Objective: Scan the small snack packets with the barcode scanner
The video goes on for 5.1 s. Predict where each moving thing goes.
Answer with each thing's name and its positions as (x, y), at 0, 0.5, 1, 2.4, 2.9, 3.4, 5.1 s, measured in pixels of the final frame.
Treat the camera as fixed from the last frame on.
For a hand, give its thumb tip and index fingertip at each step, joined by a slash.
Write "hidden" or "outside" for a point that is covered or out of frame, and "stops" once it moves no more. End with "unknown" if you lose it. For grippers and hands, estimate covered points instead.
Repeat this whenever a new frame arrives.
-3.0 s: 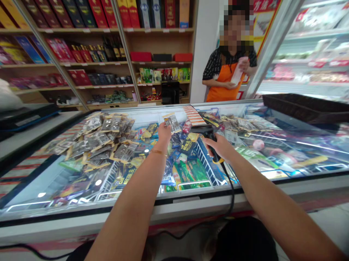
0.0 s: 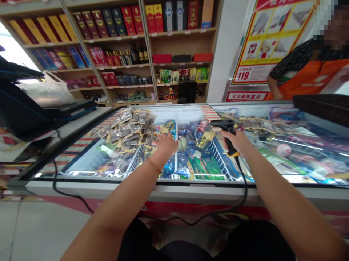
black and yellow barcode scanner: (227, 131) (228, 133) (224, 134) (282, 127) (304, 129) (275, 129) (207, 130)
small clear snack packet with tan edges: hidden (185, 135) (190, 123) (222, 118) hidden hidden hidden
left hand: (179, 140)/(171, 135) (188, 136)/(182, 132) (189, 125)/(187, 120) (223, 118)/(216, 114) unknown
right hand: (219, 132)/(225, 134) (219, 135)/(225, 137) (217, 137)/(223, 139) (270, 128)/(276, 131) (292, 129)/(299, 133) (266, 130)/(271, 133) (202, 134)/(206, 136)

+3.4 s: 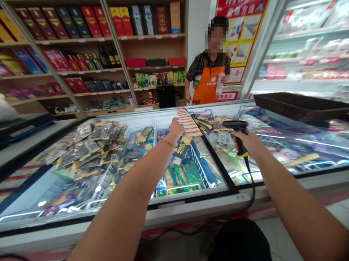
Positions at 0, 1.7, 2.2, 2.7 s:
black and yellow barcode scanner: (238, 132) (177, 139) stops
left hand: (182, 126)/(180, 119) (156, 132)/(156, 134) stops
right hand: (231, 133)/(236, 135) (172, 145)/(177, 146) stops

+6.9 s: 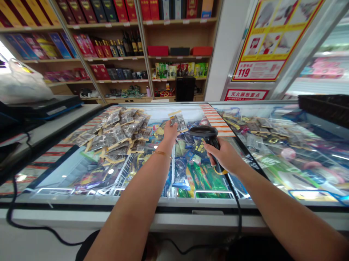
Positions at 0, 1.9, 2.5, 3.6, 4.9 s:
black and yellow barcode scanner: (209, 140) (279, 122) (208, 129) (205, 134) (200, 139)
small clear snack packet with tan edges: hidden hidden hidden (159, 100) (176, 123)
left hand: (177, 124)/(176, 121) (220, 111)/(218, 110) (125, 115)/(112, 111) (158, 104)/(155, 104) (172, 126)/(171, 125)
right hand: (203, 145)/(207, 148) (266, 124)/(274, 128) (200, 130)/(206, 133) (199, 138)/(203, 140) (195, 143)/(200, 147)

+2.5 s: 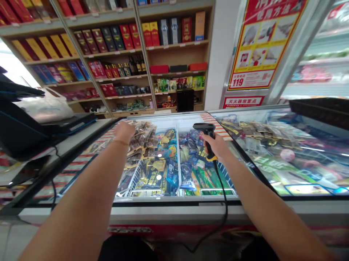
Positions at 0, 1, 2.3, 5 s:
black and yellow barcode scanner: (207, 134) (206, 139) (201, 143) (206, 140)
small clear snack packet with tan edges: hidden (165, 113) (180, 131) hidden
left hand: (136, 127)/(126, 124) (164, 116)/(162, 116) (177, 133)/(176, 133) unknown
right hand: (201, 135)/(206, 137) (201, 142)/(204, 144) (198, 147)/(202, 150) (201, 143)/(205, 145)

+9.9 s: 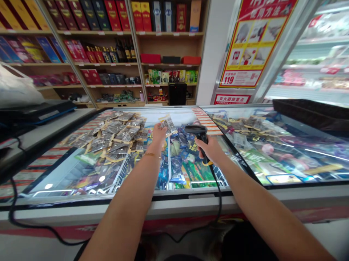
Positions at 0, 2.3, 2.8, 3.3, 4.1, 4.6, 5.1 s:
black and yellow barcode scanner: (200, 136) (257, 128) (200, 127) (199, 135) (192, 138) stops
small clear snack packet with tan edges: hidden hidden hidden (133, 127) (168, 126) (169, 127) hidden
left hand: (167, 128)/(163, 124) (220, 119)/(218, 116) (155, 122)/(152, 117) (140, 127)/(126, 126) (169, 123)/(167, 124) (169, 124)/(167, 123) unknown
right hand: (195, 141)/(198, 142) (248, 130)/(253, 133) (194, 130)/(198, 132) (193, 138)/(197, 139) (187, 144)/(191, 144) stops

